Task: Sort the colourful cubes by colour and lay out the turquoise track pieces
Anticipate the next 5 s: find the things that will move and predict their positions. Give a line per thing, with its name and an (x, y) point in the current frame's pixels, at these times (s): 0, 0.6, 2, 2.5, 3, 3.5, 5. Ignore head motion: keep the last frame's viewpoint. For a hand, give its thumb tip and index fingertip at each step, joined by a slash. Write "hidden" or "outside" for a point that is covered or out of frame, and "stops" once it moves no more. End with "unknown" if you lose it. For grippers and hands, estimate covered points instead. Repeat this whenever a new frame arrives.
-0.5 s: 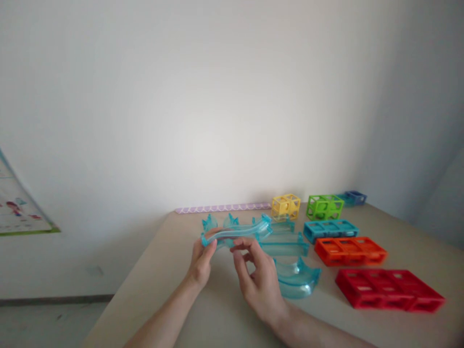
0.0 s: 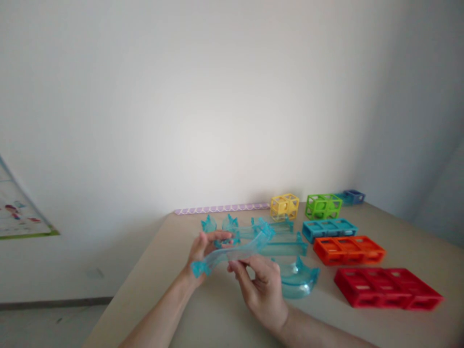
translucent turquoise wavy track piece: (233, 251) (233, 242) (240, 225) (241, 225) (234, 218) (186, 222) hidden
left hand: (206, 236)/(228, 238) (212, 231)/(216, 231) (217, 245)/(220, 244) (215, 241)/(219, 238) (211, 234)/(212, 232) (180, 235)/(182, 232) (232, 204)/(231, 202)
right hand: (235, 262)/(232, 272) (237, 255)/(233, 264) (247, 238)/(240, 235) (248, 237)/(242, 233) (241, 243)/(241, 226) (228, 271)/(217, 263) unknown

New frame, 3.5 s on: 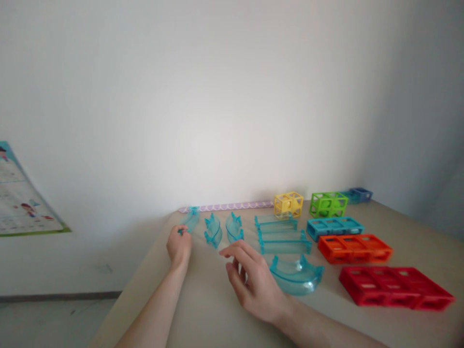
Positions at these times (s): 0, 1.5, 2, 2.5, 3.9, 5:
translucent turquoise wavy track piece: (190, 220) hidden (187, 232) stops
purple and white snake puzzle: (227, 206) (233, 200) (250, 165) (241, 300) (237, 281) (238, 299)
left hand: (184, 233)/(187, 230) (235, 202)/(235, 200) (229, 185)/(233, 182) (223, 335)/(243, 332) (218, 238)/(232, 239) (219, 246)/(238, 232)

